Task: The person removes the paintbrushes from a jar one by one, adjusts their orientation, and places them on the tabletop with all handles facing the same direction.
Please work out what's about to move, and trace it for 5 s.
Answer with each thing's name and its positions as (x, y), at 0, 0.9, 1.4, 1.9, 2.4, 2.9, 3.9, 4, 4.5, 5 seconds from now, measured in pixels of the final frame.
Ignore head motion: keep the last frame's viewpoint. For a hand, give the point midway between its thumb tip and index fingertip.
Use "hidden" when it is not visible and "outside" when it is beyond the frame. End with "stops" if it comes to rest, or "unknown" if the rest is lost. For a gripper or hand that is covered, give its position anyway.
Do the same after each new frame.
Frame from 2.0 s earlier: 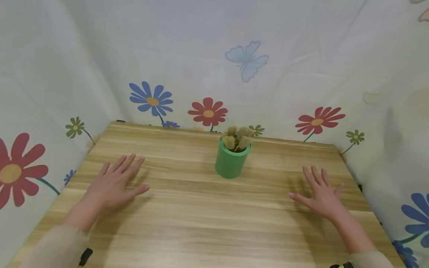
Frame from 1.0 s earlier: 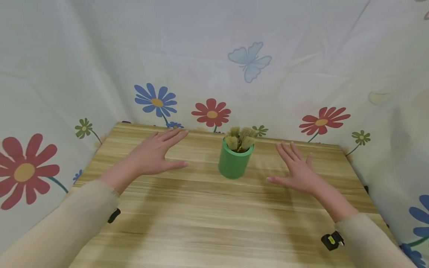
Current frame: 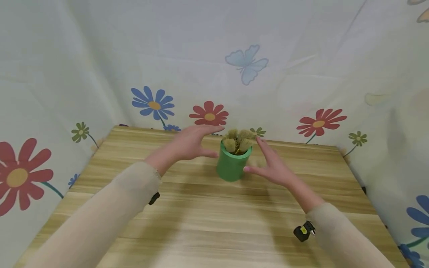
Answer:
orange-handled paintbrush: hidden hidden hidden (232, 149) (233, 147) (235, 144) (185, 134) (178, 139) (160, 171) (157, 186)
left hand: (217, 142) (228, 143) (229, 144) (229, 143) (231, 138) (227, 127) (173, 112) (168, 117) (157, 145) (159, 157)

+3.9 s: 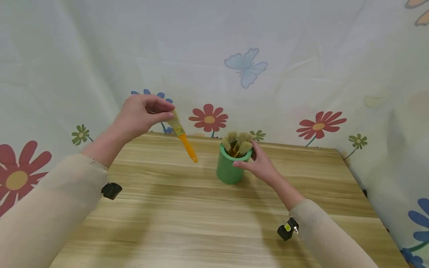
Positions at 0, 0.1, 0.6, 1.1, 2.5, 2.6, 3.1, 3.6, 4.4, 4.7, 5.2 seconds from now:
orange-handled paintbrush: (184, 137) (177, 142) (160, 174) (156, 186) (157, 198) (156, 198) (155, 199) (155, 200) (154, 206) (153, 216) (153, 216)
left hand: (171, 114) (166, 119) (155, 147) (158, 159) (163, 170) (163, 170) (161, 171) (161, 170) (161, 175) (164, 171) (180, 152)

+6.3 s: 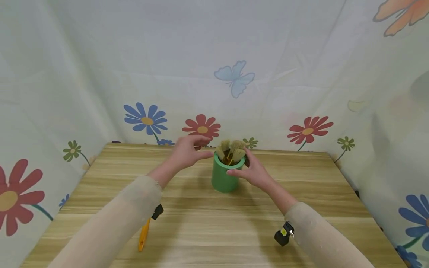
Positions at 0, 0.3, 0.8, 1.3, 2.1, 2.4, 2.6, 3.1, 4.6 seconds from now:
orange-handled paintbrush: (221, 155) (221, 155) (221, 155) (221, 155) (221, 151) (221, 148) (221, 147) (219, 141) (183, 187)
left hand: (209, 147) (212, 148) (214, 148) (216, 148) (215, 140) (215, 135) (214, 131) (208, 122) (178, 162)

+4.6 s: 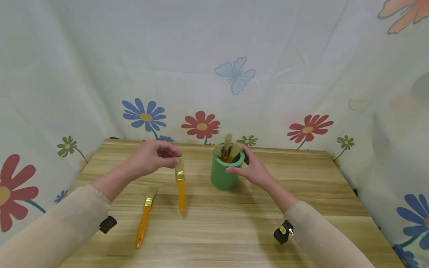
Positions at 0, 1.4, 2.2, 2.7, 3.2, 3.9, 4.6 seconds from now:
orange-handled paintbrush: (181, 185) (165, 212) (169, 211) (168, 218) stops
left hand: (176, 159) (170, 181) (171, 183) (169, 178) (177, 157) (202, 147) (217, 151)

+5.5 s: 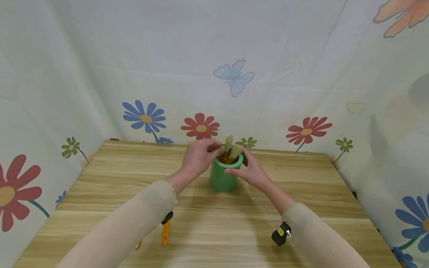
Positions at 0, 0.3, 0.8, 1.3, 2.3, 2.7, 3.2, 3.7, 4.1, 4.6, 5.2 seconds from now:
orange-handled paintbrush: (221, 154) (220, 152) (218, 148) (216, 140) (194, 176) (191, 191) (191, 199) (192, 207) (192, 211) stops
left hand: (217, 148) (216, 143) (213, 136) (207, 123) (192, 151) (192, 164) (193, 170) (193, 177) (193, 181) stops

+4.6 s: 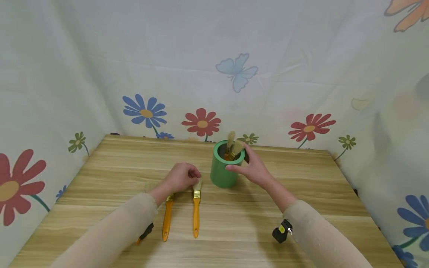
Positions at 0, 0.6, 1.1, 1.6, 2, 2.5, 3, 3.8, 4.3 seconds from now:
left hand: (196, 178) (197, 179) (196, 176) (194, 157) (192, 147) (193, 144) (203, 146) (215, 152) (218, 153)

